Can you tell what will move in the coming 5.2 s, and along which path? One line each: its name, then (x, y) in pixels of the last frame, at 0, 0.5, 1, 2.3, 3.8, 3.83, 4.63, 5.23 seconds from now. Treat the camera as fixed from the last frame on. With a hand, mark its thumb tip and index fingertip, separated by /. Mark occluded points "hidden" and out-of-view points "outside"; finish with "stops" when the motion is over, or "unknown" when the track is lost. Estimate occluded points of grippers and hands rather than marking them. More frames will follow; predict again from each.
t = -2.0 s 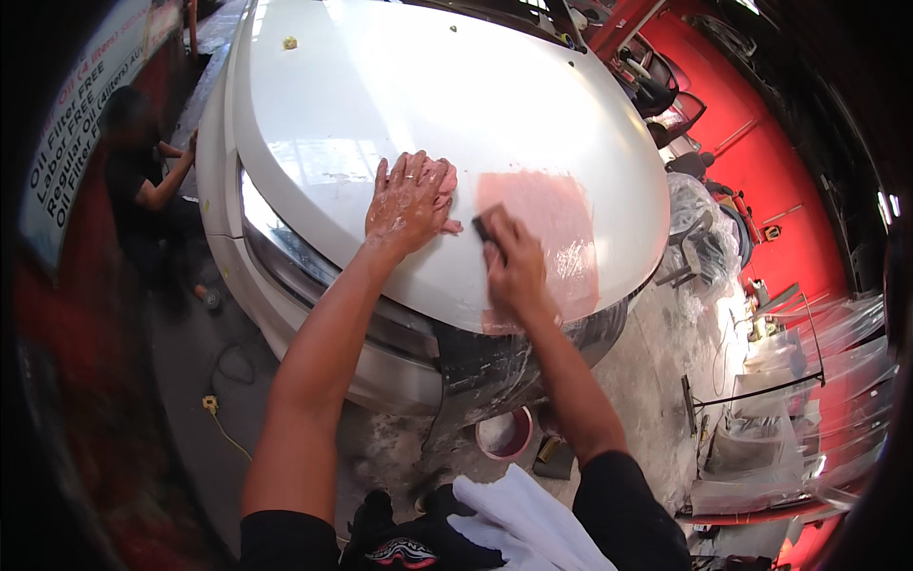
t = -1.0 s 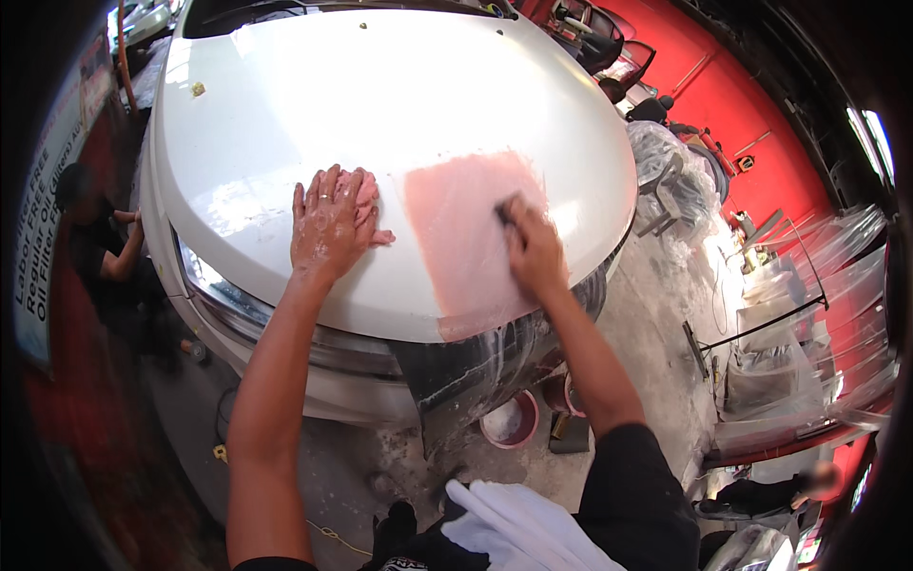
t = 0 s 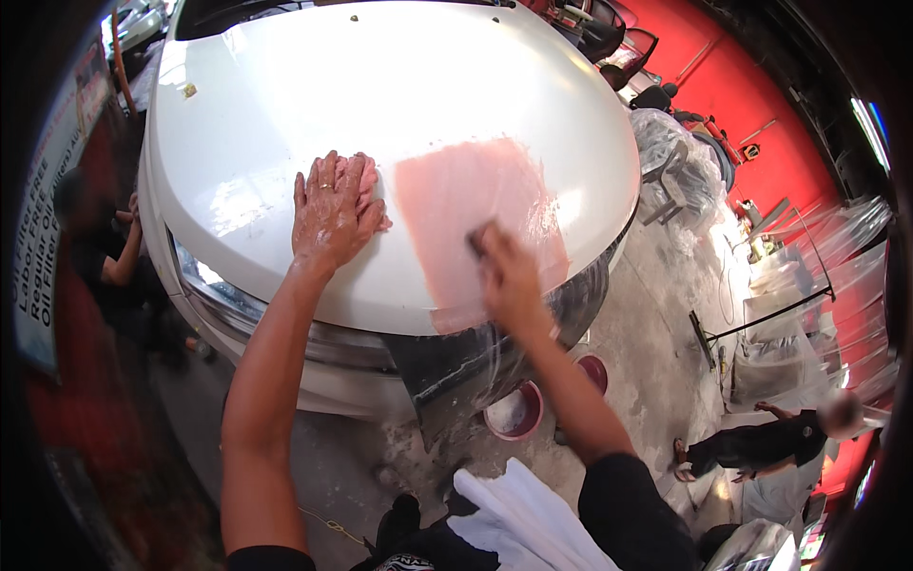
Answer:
dark sanding block: (482, 243) (491, 197) (495, 147) (446, 264) (449, 231) (441, 301) (459, 296) (438, 227)
crumpled pink rag: (364, 187) (380, 180) (389, 177) (366, 167) (377, 167) (362, 167) (367, 165) (378, 167)
left hand: (375, 206)/(357, 157) (387, 195)/(374, 151) (398, 195)/(385, 152) (380, 193)/(365, 148) (381, 175)/(375, 142) (377, 176)/(370, 143) (378, 177)/(371, 148) (391, 180)/(381, 143)
right hand: (490, 259)/(488, 230) (497, 213)/(489, 184) (499, 167)/(496, 144) (447, 281)/(439, 247) (451, 223)/(448, 194) (448, 239)/(445, 211) (454, 306)/(450, 278) (450, 251)/(448, 217)

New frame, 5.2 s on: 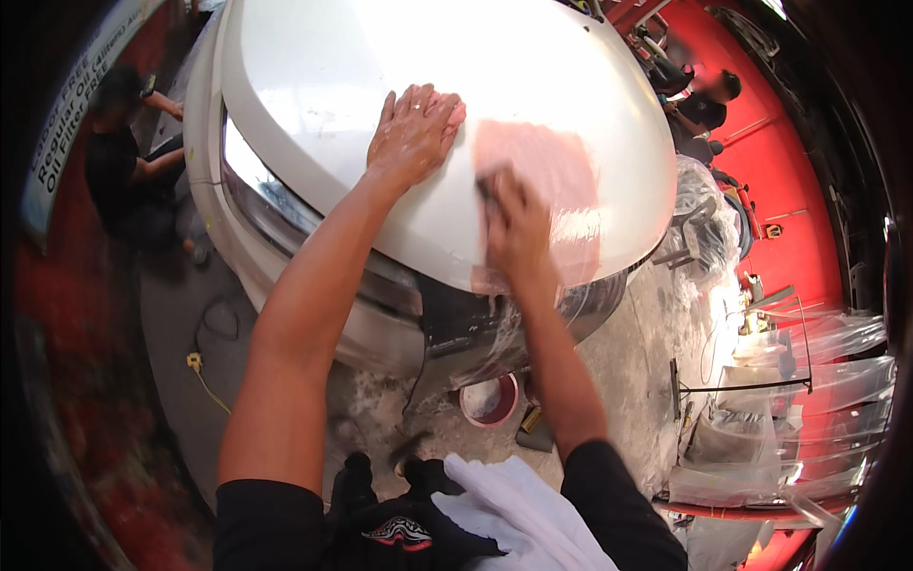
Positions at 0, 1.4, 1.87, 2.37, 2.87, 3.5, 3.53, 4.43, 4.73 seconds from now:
dark sanding block: (489, 188) (494, 237) (511, 211) (500, 186) (533, 236) (487, 191) (506, 215) (512, 230) (539, 229)
crumpled pink rag: (449, 116) (418, 112) stops
left hand: (456, 132)/(457, 95) (444, 148)/(428, 90) (467, 153)/(465, 107) (525, 192)/(504, 162) (531, 255)/(536, 223) (495, 206)/(481, 176) (510, 227)/(502, 198) (515, 228)/(504, 202) (537, 230)/(538, 202)
right hand: (493, 214)/(502, 182) (503, 244)/(508, 221) (503, 187)/(525, 173) (561, 188)/(541, 182) (584, 144)/(575, 136) (576, 142)/(569, 138) (575, 143)/(568, 140) (578, 145)/(569, 138) (590, 135)/(582, 129)

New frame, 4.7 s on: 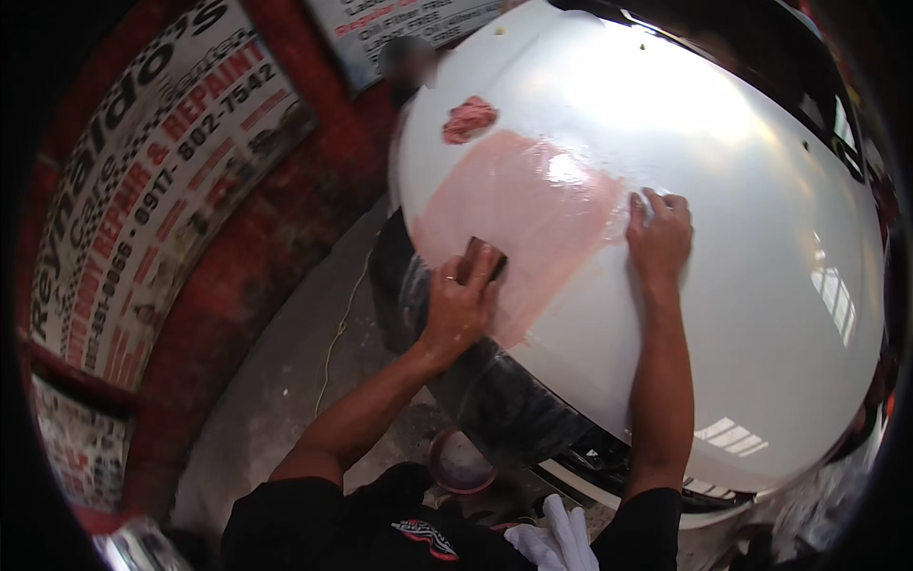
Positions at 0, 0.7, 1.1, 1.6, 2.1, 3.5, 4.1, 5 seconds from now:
dark sanding block: (481, 263) (477, 217) (494, 222) (518, 257) (492, 155) (481, 266) (452, 151) (518, 231)
left hand: (487, 268)/(487, 231) (475, 243)/(475, 206) (495, 246)/(498, 210) (516, 259)/(527, 222) (511, 188)/(514, 162) (486, 260)/(493, 225) (472, 172)/(467, 143) (507, 244)/(514, 205)
right hand: (625, 195)/(634, 193) (608, 192)/(619, 185) (605, 191)/(618, 182) (615, 188)/(626, 180) (597, 186)/(609, 177) (611, 192)/(625, 181) (585, 190)/(598, 180) (602, 192)/(616, 181)

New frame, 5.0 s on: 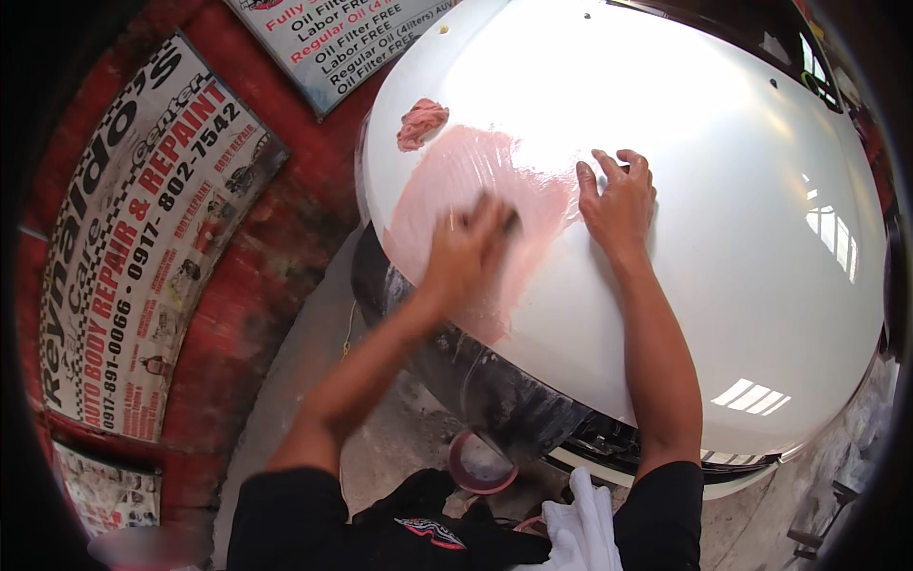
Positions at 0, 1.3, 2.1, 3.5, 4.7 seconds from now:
dark sanding block: (499, 218) (424, 231) (465, 172) (463, 180) (422, 469)
left hand: (490, 232)/(492, 192) (424, 242)/(413, 211) (460, 194)/(466, 167) (466, 204)/(471, 171) (413, 283)/(421, 242)
right hand: (581, 168)/(595, 155) (570, 170)/(584, 157) (559, 171)/(574, 158) (561, 167)/(577, 156) (384, 469)/(432, 463)

